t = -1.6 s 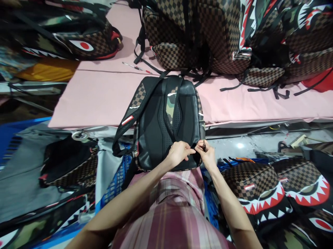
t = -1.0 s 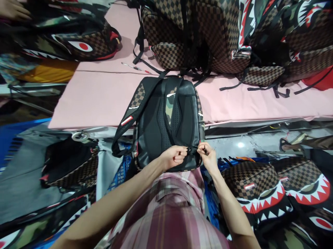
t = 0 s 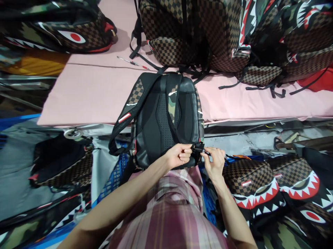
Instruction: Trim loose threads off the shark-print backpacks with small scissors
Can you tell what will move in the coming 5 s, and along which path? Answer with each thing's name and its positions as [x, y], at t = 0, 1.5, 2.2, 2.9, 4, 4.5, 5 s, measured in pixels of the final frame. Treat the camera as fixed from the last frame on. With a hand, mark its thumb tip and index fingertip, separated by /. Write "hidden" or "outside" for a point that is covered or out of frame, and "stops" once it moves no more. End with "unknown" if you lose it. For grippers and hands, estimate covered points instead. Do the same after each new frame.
left hand: [191, 146]/[187, 148] [192, 146]/[187, 148] [192, 147]/[187, 149] [190, 140]/[194, 148] [192, 141]/[203, 148] [192, 142]/[204, 152] [192, 157]/[194, 160]
right hand: [203, 152]/[204, 150] [205, 153]/[205, 151] [210, 153]/[209, 152] [208, 154]/[207, 153] [211, 156]/[211, 154] [203, 155]/[202, 147] [198, 153]/[195, 149]

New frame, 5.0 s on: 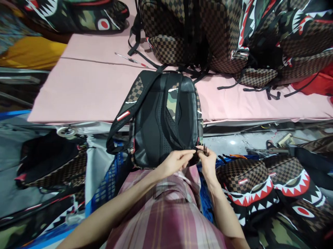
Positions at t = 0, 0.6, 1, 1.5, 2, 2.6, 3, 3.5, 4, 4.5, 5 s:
small black thread snips: [205, 150] [216, 148] [200, 146] [227, 173] [235, 152] [229, 160] [222, 157] [226, 159] [222, 158] [215, 161] [223, 163]
left hand: [192, 156]/[194, 158] [185, 142]/[184, 143] [186, 136]/[184, 137] [216, 119]/[209, 128] [211, 144]/[208, 153] [206, 151]/[206, 152] [207, 154]/[208, 154] [207, 155]/[208, 156] [208, 157]/[208, 157] [204, 163]/[207, 164] [211, 153]/[208, 156]
right hand: [198, 152]/[195, 148] [208, 145]/[208, 143] [199, 146]/[198, 140] [216, 176]/[213, 176] [229, 148]/[225, 146] [223, 160]/[226, 153] [223, 160]/[223, 157] [224, 160]/[223, 158] [221, 160]/[220, 157] [218, 164]/[216, 162] [215, 159]/[214, 162]

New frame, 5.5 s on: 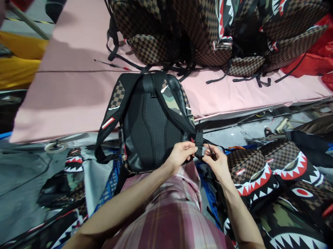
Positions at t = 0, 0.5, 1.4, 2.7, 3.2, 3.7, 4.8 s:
black-backed checkered camo backpack: [156, 122] [156, 121] [153, 120] [153, 120] [162, 119] [171, 118] [147, 125]
small black thread snips: [211, 151] [210, 149] [222, 152] [206, 161] [170, 162] [206, 168] [190, 150]
left hand: [200, 149]/[198, 151] [198, 151]/[201, 150] [179, 187]/[185, 178] [148, 149]/[150, 148] unknown
right hand: [203, 154]/[206, 149] [210, 152]/[209, 149] [215, 152]/[217, 147] [199, 158]/[198, 156] [165, 161]/[167, 159] [196, 163]/[193, 162] [184, 149]/[186, 146]

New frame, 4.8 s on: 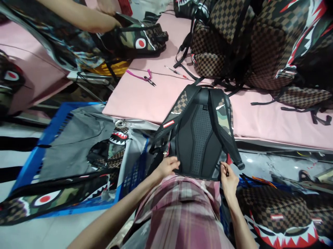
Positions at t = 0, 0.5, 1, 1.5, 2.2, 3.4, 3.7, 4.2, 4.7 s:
black-backed checkered camo backpack: [198, 133] [199, 130] [199, 132] [206, 128] [210, 127] [215, 128] [213, 130] [226, 125] [208, 134]
small black thread snips: [226, 169] [210, 136] [258, 97] [287, 101] [252, 102] [239, 108] [239, 109] [295, 140] [211, 119]
left hand: [183, 166]/[180, 165] [182, 141]/[179, 133] [207, 107]/[208, 103] [211, 105]/[211, 102] [237, 102]/[234, 104] [241, 99]/[242, 98] [240, 99]/[240, 99] [241, 100]/[245, 98] [207, 108]/[208, 105]
right hand: [222, 166]/[221, 163] [211, 137]/[206, 132] [255, 87]/[250, 89] [270, 99]/[262, 101] [244, 100]/[242, 105] [238, 107]/[237, 107] [238, 108]/[236, 107] [290, 134]/[292, 136] [209, 115]/[203, 117]

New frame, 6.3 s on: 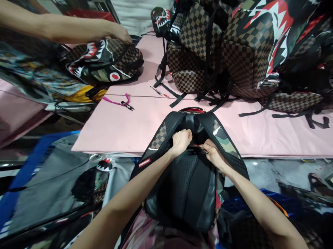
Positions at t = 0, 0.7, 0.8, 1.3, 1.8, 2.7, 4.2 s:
small black thread snips: [203, 149] [209, 141] [210, 139] hidden hidden hidden hidden
left hand: [190, 136]/[191, 137] [191, 139]/[191, 137] [191, 141]/[190, 136] [189, 142]/[187, 138] [189, 142]/[186, 139] [190, 142]/[186, 141] [190, 152]/[191, 154]
right hand: [203, 148]/[199, 149] [205, 140]/[204, 140] [203, 140]/[204, 136] [201, 136]/[197, 135] [198, 136]/[195, 136] [195, 135]/[193, 134] unknown

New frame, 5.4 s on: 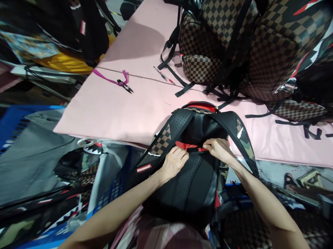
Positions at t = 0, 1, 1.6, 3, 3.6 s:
left hand: [186, 155]/[188, 156] [186, 154]/[188, 155] [186, 154]/[188, 156] [185, 152]/[189, 153] [191, 134]/[198, 131]
right hand: [204, 145]/[203, 147] [205, 144]/[203, 146] [205, 144]/[203, 146] [196, 137]/[193, 136] [242, 158]/[241, 151]

